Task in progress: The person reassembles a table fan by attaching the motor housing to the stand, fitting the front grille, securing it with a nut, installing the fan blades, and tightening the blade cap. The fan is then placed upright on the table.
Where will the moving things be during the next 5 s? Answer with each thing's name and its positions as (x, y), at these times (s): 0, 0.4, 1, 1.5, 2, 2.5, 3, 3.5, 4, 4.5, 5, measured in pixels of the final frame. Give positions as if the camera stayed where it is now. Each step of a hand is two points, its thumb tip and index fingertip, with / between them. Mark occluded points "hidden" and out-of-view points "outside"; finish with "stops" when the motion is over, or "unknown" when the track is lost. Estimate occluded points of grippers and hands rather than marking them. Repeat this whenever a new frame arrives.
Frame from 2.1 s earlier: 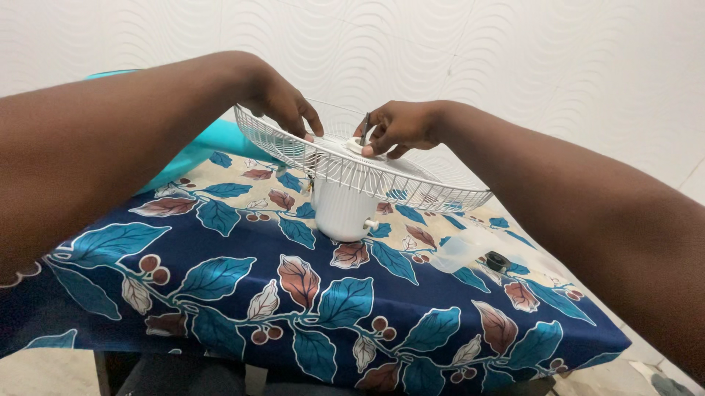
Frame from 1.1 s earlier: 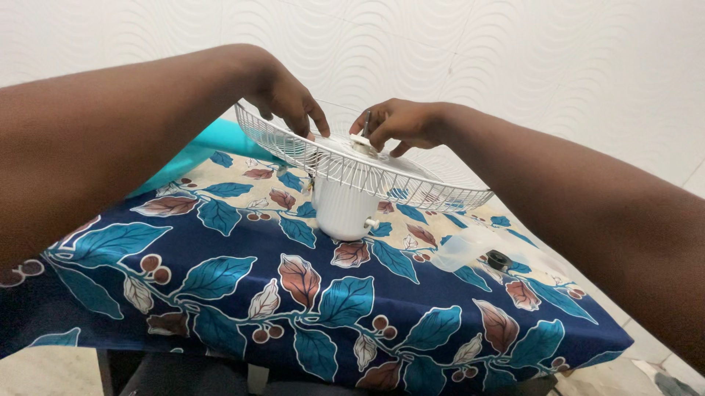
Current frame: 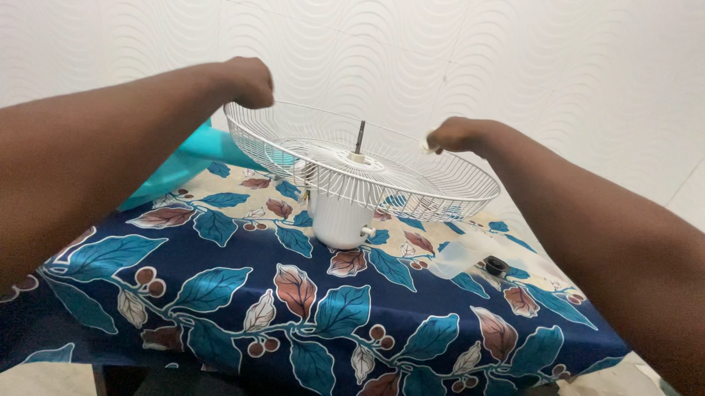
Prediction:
white plastic ring nut: (427, 145) (452, 158) (452, 156) (414, 126) (362, 136) (358, 153) (358, 157) (355, 155) (357, 160) stops
left hand: (270, 105)/(259, 99) (257, 103)/(255, 117) (258, 100)/(259, 108) (311, 117)/(311, 100) (331, 162)/(340, 147) (333, 161)/(347, 140) (333, 166)/(346, 144) (334, 164)/(348, 149) (345, 159)/(347, 155) (342, 162)/(353, 153) (349, 158)/(344, 153)
right hand: (430, 146)/(435, 152) (458, 152)/(461, 164) (460, 149)/(462, 161) (421, 136)/(429, 131) (372, 144)/(368, 147) (369, 157)/(362, 149) (368, 158)/(364, 152) (366, 158)/(361, 157) (367, 166)/(362, 157) (370, 173)/(372, 163) (372, 169)/(360, 154)

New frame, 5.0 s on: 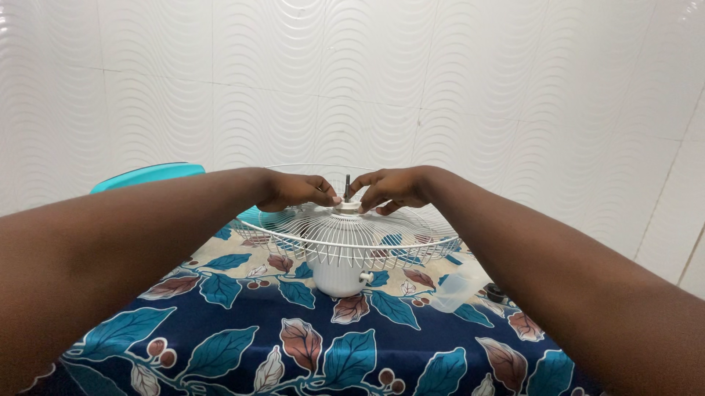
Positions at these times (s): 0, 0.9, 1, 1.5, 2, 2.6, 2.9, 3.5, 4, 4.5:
right hand: (358, 212)/(347, 199) (351, 210)/(351, 203) (349, 208)/(354, 204) (353, 212)/(362, 205) (354, 206)/(351, 201) (352, 213)/(362, 206) (355, 212)/(353, 192) (358, 214)/(350, 196) (354, 214)/(357, 205) (356, 215)/(350, 202)

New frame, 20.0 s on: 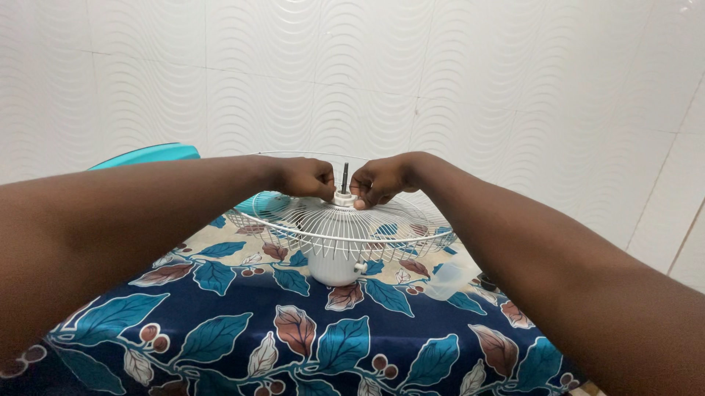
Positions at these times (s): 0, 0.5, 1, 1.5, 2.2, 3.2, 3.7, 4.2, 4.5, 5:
left hand: (330, 202)/(328, 193) (344, 200)/(323, 194) (341, 204)/(326, 198) (332, 199)/(334, 193) (333, 201)/(333, 195) (326, 195)/(333, 192) (322, 194)/(329, 191) (327, 195)/(330, 190) (327, 194)/(328, 189) (329, 187)/(330, 183)
right hand: (357, 209)/(358, 202) (355, 209)/(357, 201) (356, 209)/(358, 203) (355, 210)/(356, 203) (354, 210)/(343, 194) (350, 208)/(347, 188) (343, 205)/(353, 193) (431, 153)/(441, 164) (470, 237)/(484, 240) (472, 256)/(491, 260)

